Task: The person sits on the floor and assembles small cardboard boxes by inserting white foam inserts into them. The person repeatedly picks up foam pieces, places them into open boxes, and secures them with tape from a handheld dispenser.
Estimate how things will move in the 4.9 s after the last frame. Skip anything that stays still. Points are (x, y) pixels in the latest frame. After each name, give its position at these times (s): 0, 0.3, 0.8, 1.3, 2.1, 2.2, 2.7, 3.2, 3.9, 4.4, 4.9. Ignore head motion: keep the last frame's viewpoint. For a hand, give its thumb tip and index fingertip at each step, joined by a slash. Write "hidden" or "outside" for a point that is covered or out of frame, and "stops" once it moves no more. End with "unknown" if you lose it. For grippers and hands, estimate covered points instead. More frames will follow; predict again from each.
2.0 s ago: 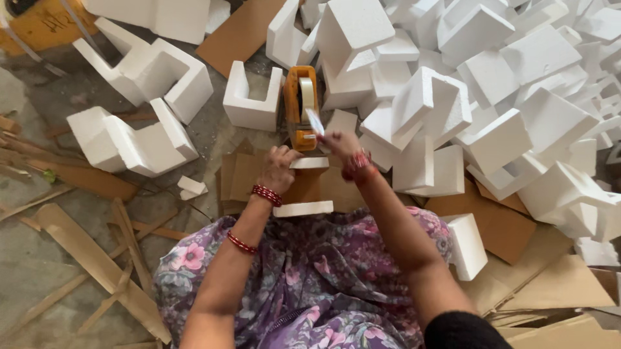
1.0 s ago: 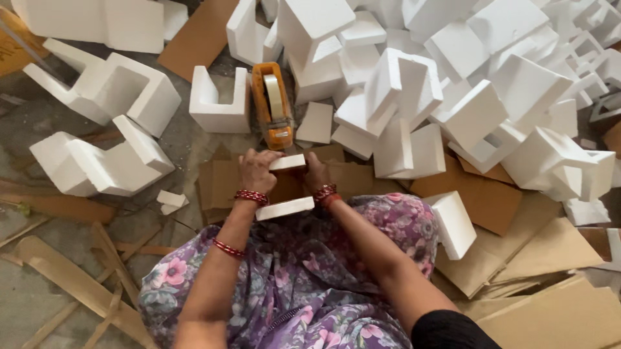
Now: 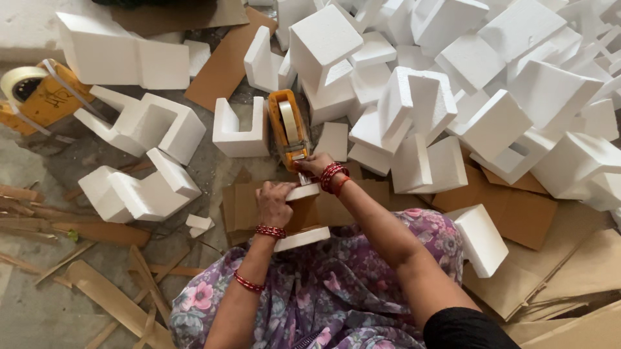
U-shaped white foam insert with brown cardboard: (302, 215) (302, 215) (301, 216) (300, 223) (310, 212) (318, 208) (325, 208) (331, 213) (326, 205) (330, 211) (332, 211)
left hand: (282, 201)/(296, 185) (283, 199)/(297, 185) (279, 200)/(293, 188) (280, 207)/(290, 195) (284, 202)/(284, 186) (297, 198)/(293, 181) (309, 194)/(305, 181) (303, 204)/(311, 186) (312, 198)/(310, 183) (313, 200)/(311, 189) (315, 199)/(310, 189)
right hand: (296, 161)/(298, 167) (304, 168)/(303, 169) (319, 190)/(315, 177) (316, 208)/(306, 172) (318, 169)/(319, 159) (309, 149)/(312, 147) (312, 181)/(315, 188) (318, 214)/(318, 219) (314, 207)/(316, 204) (300, 161)/(304, 169) (305, 161)/(309, 164)

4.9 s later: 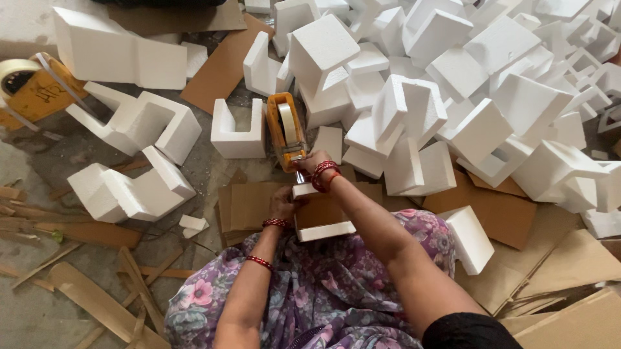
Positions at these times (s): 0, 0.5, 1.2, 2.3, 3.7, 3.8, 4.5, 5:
U-shaped white foam insert with brown cardboard: (322, 211) (321, 212) (319, 218) (308, 205) (307, 206) (308, 211) (314, 214) (316, 227)
left hand: (306, 200)/(301, 190) (306, 197)/(293, 178) (300, 206)/(289, 189) (291, 194)/(288, 179) (290, 198)/(294, 183) (291, 204)/(295, 189) (298, 205)/(293, 192) (300, 219)/(297, 207)
right hand: (296, 162)/(300, 165) (312, 181)/(316, 178) (316, 194)/(313, 185) (299, 155)/(303, 160) (308, 208)/(308, 202) (313, 172)/(312, 169) (294, 163)/(298, 169) (298, 198)/(303, 192)

